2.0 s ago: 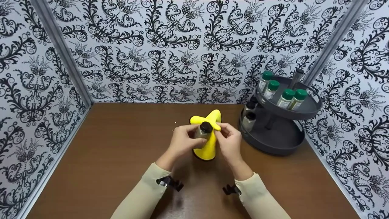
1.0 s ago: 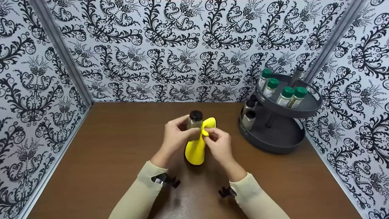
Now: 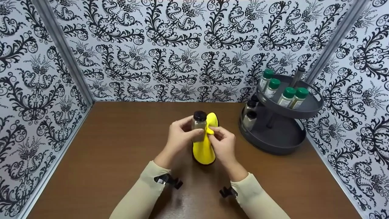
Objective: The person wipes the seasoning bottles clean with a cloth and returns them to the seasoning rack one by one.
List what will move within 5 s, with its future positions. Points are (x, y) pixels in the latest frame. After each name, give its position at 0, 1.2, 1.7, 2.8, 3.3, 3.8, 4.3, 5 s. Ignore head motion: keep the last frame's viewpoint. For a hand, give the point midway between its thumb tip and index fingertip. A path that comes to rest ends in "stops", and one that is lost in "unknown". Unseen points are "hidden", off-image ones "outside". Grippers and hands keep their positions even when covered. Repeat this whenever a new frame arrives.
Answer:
black-capped seasoning bottle: (199, 125) (204, 130) (200, 126) (201, 128) (206, 133) (202, 130) (197, 125) (199, 126)
yellow cloth: (205, 144) (210, 139) (204, 144) (208, 144) (215, 136) (209, 139) (199, 146) (204, 146)
left hand: (203, 125) (208, 130) (204, 126) (204, 127) (211, 133) (207, 131) (199, 124) (202, 126)
right hand: (209, 132) (215, 127) (209, 131) (211, 130) (219, 125) (212, 129) (205, 134) (207, 134)

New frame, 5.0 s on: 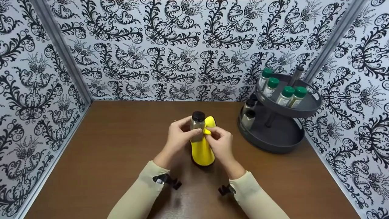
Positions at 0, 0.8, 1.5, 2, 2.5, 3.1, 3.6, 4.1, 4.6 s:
black-capped seasoning bottle: (198, 125) (205, 132) (195, 124) (193, 122) (200, 127) (203, 130) (198, 126) (192, 121) (196, 123)
yellow cloth: (203, 145) (214, 135) (200, 144) (198, 147) (207, 143) (212, 140) (203, 143) (195, 146) (203, 147)
left hand: (200, 125) (209, 131) (198, 123) (196, 121) (204, 126) (208, 131) (201, 124) (195, 120) (198, 122)
right hand: (206, 133) (216, 125) (204, 132) (202, 135) (210, 129) (215, 126) (207, 131) (202, 134) (205, 133)

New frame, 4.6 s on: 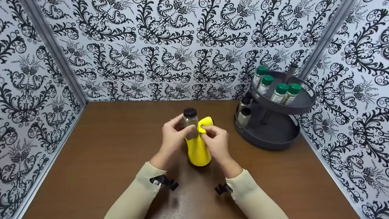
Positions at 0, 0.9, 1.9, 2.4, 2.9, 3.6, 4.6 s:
black-capped seasoning bottle: (191, 122) (201, 131) (192, 122) (203, 132) (195, 126) (185, 123) (184, 133)
yellow cloth: (199, 145) (211, 135) (200, 144) (212, 137) (202, 143) (210, 135) (215, 133)
left hand: (193, 121) (206, 131) (195, 122) (207, 132) (199, 125) (188, 125) (186, 137)
right hand: (201, 132) (212, 123) (202, 132) (214, 124) (205, 129) (221, 122) (227, 118)

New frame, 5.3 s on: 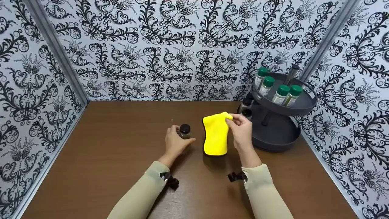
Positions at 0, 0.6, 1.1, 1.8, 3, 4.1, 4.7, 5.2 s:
black-capped seasoning bottle: (185, 133) (183, 133) (182, 133) (198, 135) (195, 131) (197, 132) (196, 133) (187, 124)
yellow cloth: (216, 134) (216, 134) (215, 135) (210, 137) (204, 141) (206, 144) (205, 139) (194, 146)
left hand: (189, 136) (185, 135) (186, 138) (202, 138) (200, 134) (201, 135) (202, 135) (192, 125)
right hand: (228, 118) (227, 119) (226, 120) (213, 124) (206, 129) (206, 129) (207, 128) (199, 136)

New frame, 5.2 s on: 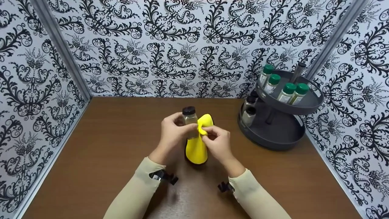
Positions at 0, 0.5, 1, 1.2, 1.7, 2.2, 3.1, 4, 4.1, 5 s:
black-capped seasoning bottle: (190, 121) (192, 122) (200, 129) (202, 130) (202, 132) (197, 125) (191, 120) (200, 129) (197, 126) (190, 120)
yellow cloth: (198, 144) (201, 142) (210, 139) (212, 138) (212, 138) (203, 144) (201, 142) (209, 138) (207, 139) (200, 142)
left hand: (195, 122) (197, 123) (205, 133) (207, 135) (208, 135) (202, 126) (196, 120) (206, 131) (203, 128) (195, 121)
right hand: (202, 134) (203, 133) (210, 127) (213, 126) (212, 125) (206, 130) (204, 131) (211, 126) (208, 128) (202, 132)

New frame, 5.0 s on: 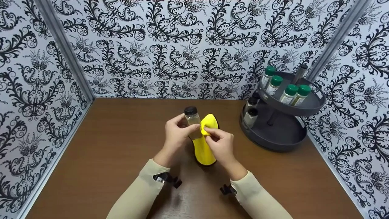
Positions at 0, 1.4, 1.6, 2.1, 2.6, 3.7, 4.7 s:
black-capped seasoning bottle: (193, 121) (204, 132) (202, 130) (193, 121) (191, 120) (206, 132) (194, 121)
yellow cloth: (202, 143) (213, 141) (211, 142) (200, 145) (202, 143) (216, 136) (201, 144)
left hand: (198, 122) (209, 134) (207, 130) (198, 122) (194, 119) (213, 133) (199, 122)
right hand: (205, 133) (214, 126) (211, 128) (206, 132) (205, 132) (218, 125) (205, 133)

